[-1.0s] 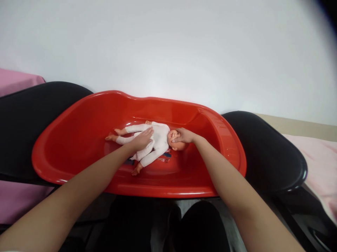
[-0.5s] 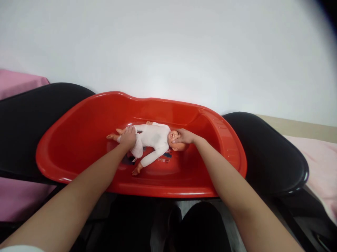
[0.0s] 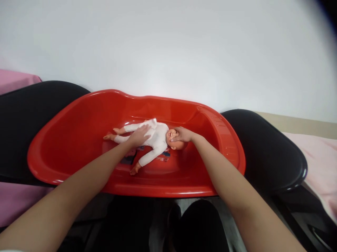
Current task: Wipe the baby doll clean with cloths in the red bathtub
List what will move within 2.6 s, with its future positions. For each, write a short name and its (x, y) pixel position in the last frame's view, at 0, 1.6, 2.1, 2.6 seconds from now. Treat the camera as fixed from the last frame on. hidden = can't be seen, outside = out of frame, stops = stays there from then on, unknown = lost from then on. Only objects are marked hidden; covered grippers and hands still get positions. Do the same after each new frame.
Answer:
pale pink washcloth: (150, 128) hidden (156, 153) hidden

